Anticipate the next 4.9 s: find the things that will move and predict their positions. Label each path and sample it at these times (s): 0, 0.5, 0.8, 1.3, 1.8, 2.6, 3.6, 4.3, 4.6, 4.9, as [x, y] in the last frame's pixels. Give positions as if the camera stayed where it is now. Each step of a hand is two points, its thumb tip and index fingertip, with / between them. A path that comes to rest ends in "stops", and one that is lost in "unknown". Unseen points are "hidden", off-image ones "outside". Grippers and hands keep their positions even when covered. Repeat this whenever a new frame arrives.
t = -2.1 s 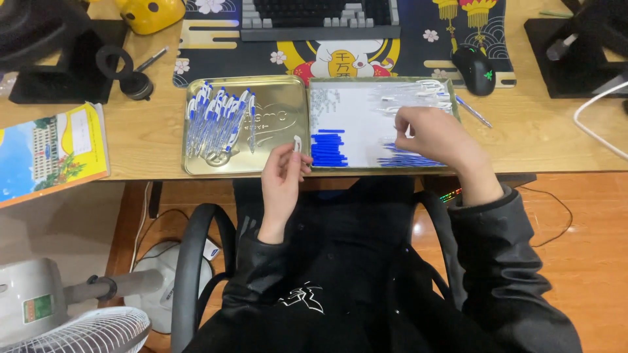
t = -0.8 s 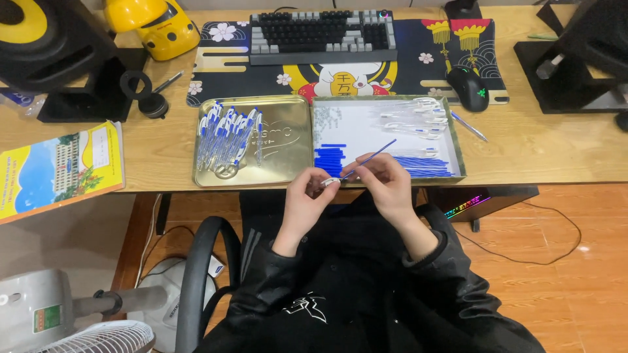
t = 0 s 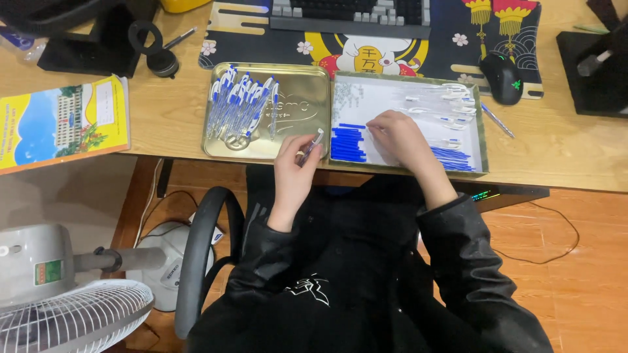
clear pen barrel with white clip: [310, 145] [320, 141] [325, 146] [330, 149] [338, 155] [354, 167] [346, 161] [347, 159] [358, 170] [349, 165]
blue pen plunger tube: [351, 126] [356, 120] [364, 137] [359, 142] [364, 149] [384, 165] hidden hidden hidden hidden
left hand: [320, 146]/[317, 136] [321, 146]/[321, 132] [327, 151]/[329, 136] [330, 154]/[333, 140] [339, 159]/[340, 142] [352, 173]/[342, 138] [342, 170]/[342, 156] [343, 167]/[345, 156] [352, 176]/[354, 157] [348, 173]/[348, 163]
right hand: [372, 129]/[367, 124] [366, 128]/[363, 121] [378, 139]/[371, 133] [379, 143]/[370, 138] [379, 150]/[370, 147] [434, 168]/[439, 117] [401, 171]/[386, 156] [395, 183]/[391, 158] [371, 189]/[359, 174] [438, 179]/[449, 144]

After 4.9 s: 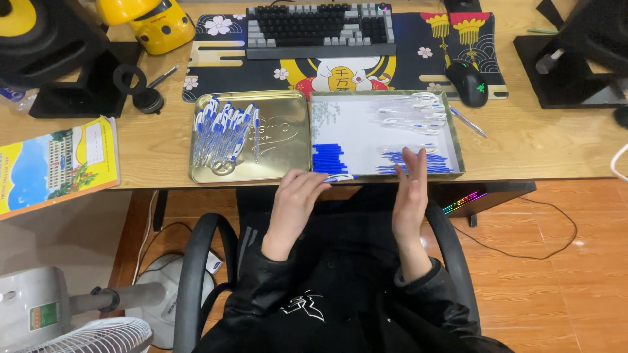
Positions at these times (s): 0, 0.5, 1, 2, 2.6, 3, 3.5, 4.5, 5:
clear pen barrel with white clip: [330, 178] [329, 175] [334, 183] [335, 177] [280, 163] [270, 140] [254, 127] stops
clear pen barrel with white clip: hidden hidden hidden hidden hidden hidden [395, 123] [314, 185] [295, 173]
left hand: [330, 186]/[329, 177] [327, 183]/[327, 173] [337, 189]/[337, 179] [334, 184]/[335, 173] [279, 165]/[280, 153] [271, 143]/[261, 129] [270, 136]/[266, 134] [308, 161]/[327, 165] [295, 162]/[311, 165]
right hand: [414, 183]/[421, 149] [416, 189]/[424, 150] [419, 192]/[424, 150] [410, 195]/[413, 141] [387, 183]/[386, 148] [346, 193]/[336, 181] [399, 132]/[398, 127] [317, 191]/[310, 187] [338, 136]/[326, 118]

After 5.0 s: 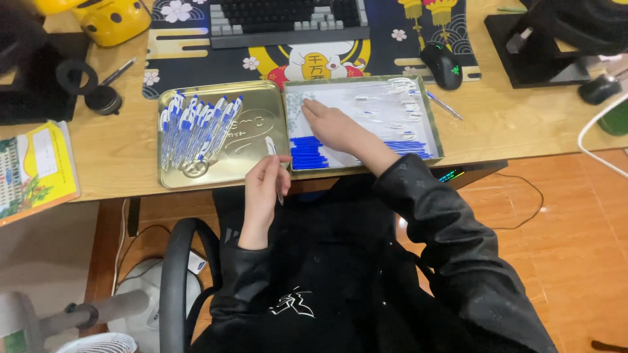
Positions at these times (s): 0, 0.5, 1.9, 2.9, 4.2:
clear pen barrel with white clip: [275, 169] [280, 168] [319, 181] [324, 174] [307, 173]
left hand: [275, 157]/[291, 159] [280, 157]/[296, 158] [322, 187]/[323, 172] [323, 182]/[325, 165] [311, 180]/[310, 161]
right hand: [317, 127]/[303, 107] [320, 116]/[316, 116] [341, 166]/[344, 157] [340, 168]/[343, 159] [388, 149]/[389, 154]

